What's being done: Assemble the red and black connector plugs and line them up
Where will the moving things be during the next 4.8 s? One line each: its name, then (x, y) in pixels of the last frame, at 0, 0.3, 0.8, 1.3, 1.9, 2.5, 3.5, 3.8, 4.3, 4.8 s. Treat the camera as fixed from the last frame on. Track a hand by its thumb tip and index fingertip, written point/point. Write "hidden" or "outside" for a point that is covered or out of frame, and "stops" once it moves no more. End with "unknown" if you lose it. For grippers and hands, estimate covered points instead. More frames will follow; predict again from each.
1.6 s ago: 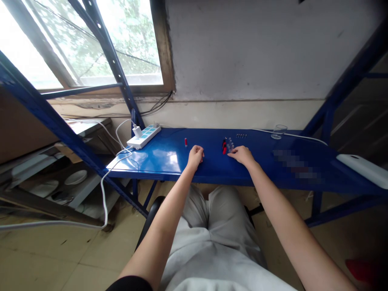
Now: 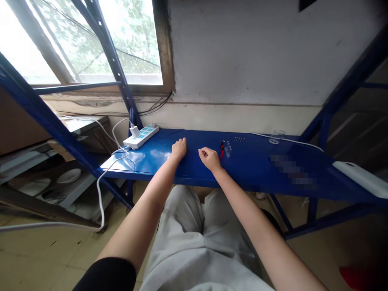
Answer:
red connector plug sleeve: (188, 143) (190, 143) (194, 150) (195, 151) (195, 149) (185, 147) hidden hidden (221, 156) (208, 151)
small silver connector insert: hidden hidden hidden hidden hidden (198, 144) (226, 159) (227, 160) (227, 160) (229, 152)
left hand: (185, 143)/(186, 142) (190, 144)/(190, 145) (191, 146)/(193, 148) (194, 146)/(194, 150) (196, 148)/(195, 148) (187, 145)/(187, 147) (224, 159)/(221, 159) (223, 161)/(219, 160) (222, 161)/(225, 155) (206, 150)/(206, 150)
right hand: (200, 151)/(199, 155) (201, 151)/(200, 155) (199, 150)/(199, 152) (199, 151)/(199, 153) (201, 151)/(198, 149) (202, 149)/(201, 147) (227, 160)/(229, 160) (228, 160)/(230, 160) (228, 160)/(230, 161) (226, 154)/(227, 155)

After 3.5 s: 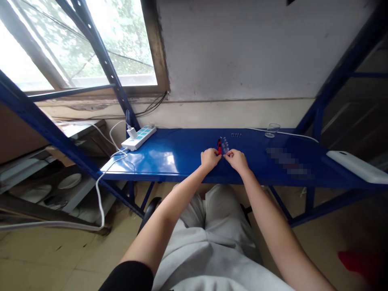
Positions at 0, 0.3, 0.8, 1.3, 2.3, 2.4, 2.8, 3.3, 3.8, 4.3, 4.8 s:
red connector plug sleeve: hidden hidden (218, 153) (205, 148) (192, 146) (192, 146) (194, 145) (196, 150) (194, 150) (193, 147) (178, 142)
small silver connector insert: (224, 155) (224, 156) (225, 156) (225, 148) (198, 148) (198, 148) (198, 149) hidden hidden hidden hidden
left hand: (222, 155)/(219, 155) (220, 157)/(217, 156) (220, 157)/(222, 152) (203, 148)/(203, 147) (188, 147)/(188, 147) (188, 147)/(188, 147) (191, 148)/(194, 141) (195, 151)/(195, 149) (195, 152)/(194, 149) (197, 151)/(194, 152) (181, 146)/(179, 147)
right hand: (225, 155)/(227, 156) (226, 156)/(227, 156) (226, 156)/(227, 156) (223, 150)/(224, 151) (201, 151)/(201, 151) (201, 151)/(200, 151) (201, 152)/(201, 151) (200, 152)/(200, 151) (198, 153)/(198, 153) (198, 152)/(197, 152) (199, 151)/(196, 149)

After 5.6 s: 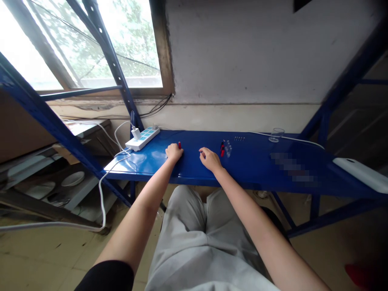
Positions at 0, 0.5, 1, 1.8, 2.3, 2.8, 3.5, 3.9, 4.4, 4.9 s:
red connector plug sleeve: (222, 153) (222, 153) (222, 153) (221, 153) (220, 154) (218, 155) (210, 150) (206, 147) (201, 148) (203, 149)
small silver connector insert: hidden hidden hidden hidden hidden hidden hidden (226, 154) (207, 150) (207, 151)
left hand: (181, 150)/(178, 150) (186, 147)/(185, 151) (202, 146)/(204, 144) (218, 158)/(224, 152) (218, 158)/(222, 156) (217, 158)/(221, 155) (217, 154)/(218, 154) (204, 148)/(204, 148) (198, 149)/(196, 149) (199, 150)/(199, 149)
right hand: (202, 154)/(198, 152) (202, 153)/(199, 151) (211, 147)/(209, 144) (230, 158)/(232, 157) (228, 156)/(230, 156) (228, 156)/(230, 157) (227, 157)/(229, 158) (225, 157)/(226, 158) (208, 154)/(209, 154) (209, 155)/(210, 155)

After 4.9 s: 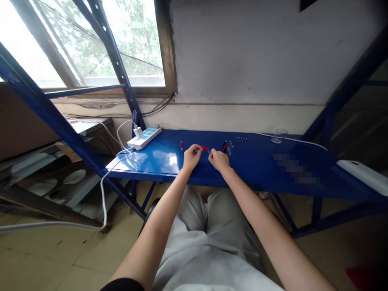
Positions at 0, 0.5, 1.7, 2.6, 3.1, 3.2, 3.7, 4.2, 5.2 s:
red connector plug sleeve: (205, 149) (209, 151) (208, 150) (186, 145) stops
small silver connector insert: (209, 151) hidden hidden (186, 149) stops
left hand: (201, 149)/(201, 149) (203, 155)/(209, 149) (207, 147)/(208, 147) (187, 141)/(186, 141) (182, 141)/(186, 143) (182, 141)/(186, 143) (184, 142)/(186, 143) (194, 139)/(196, 137) (225, 155)/(226, 151)
right hand: (211, 155)/(212, 154) (210, 155)/(211, 155) (209, 154)/(209, 154) (210, 153)/(209, 152) (211, 153)/(208, 153) (211, 154)/(208, 153) (211, 154)/(209, 153) (212, 152)/(210, 152) (242, 149)/(236, 150)

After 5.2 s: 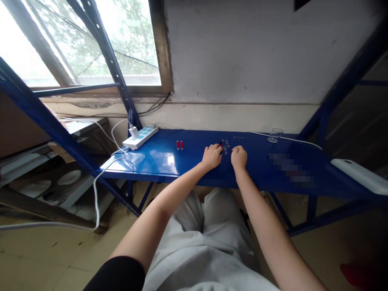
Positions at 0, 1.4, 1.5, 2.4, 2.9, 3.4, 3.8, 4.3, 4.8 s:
left hand: (221, 155)/(222, 151) (208, 150)/(209, 151) (208, 150)/(209, 151) (211, 151)/(213, 149) (213, 156)/(219, 149) (214, 151)/(215, 150) (213, 151)/(214, 151) (215, 153)/(215, 152) (215, 154)/(215, 153)
right hand: (237, 149)/(232, 150) (224, 154)/(225, 155) (221, 154)/(222, 156) (220, 155)/(220, 157) (219, 154)/(221, 156) (217, 155)/(217, 156) stops

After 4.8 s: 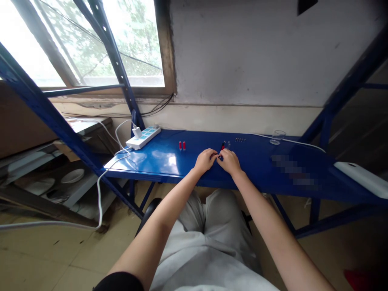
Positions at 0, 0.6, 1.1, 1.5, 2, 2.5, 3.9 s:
black connector plug sleeve: (219, 155) (217, 154) (193, 142) (188, 144) (188, 145) (188, 145) hidden
left hand: (218, 155)/(218, 154) (214, 152)/(216, 152) (193, 138)/(194, 140) (187, 140)/(190, 142) (187, 141)/(189, 142) (188, 142)/(189, 141) (206, 141)/(208, 139)
right hand: (219, 157)/(220, 158) (218, 156)/(219, 158) (216, 156)/(215, 157) (216, 156)/(215, 158) (216, 156)/(215, 158) (216, 156)/(215, 158) (227, 152)/(226, 156)

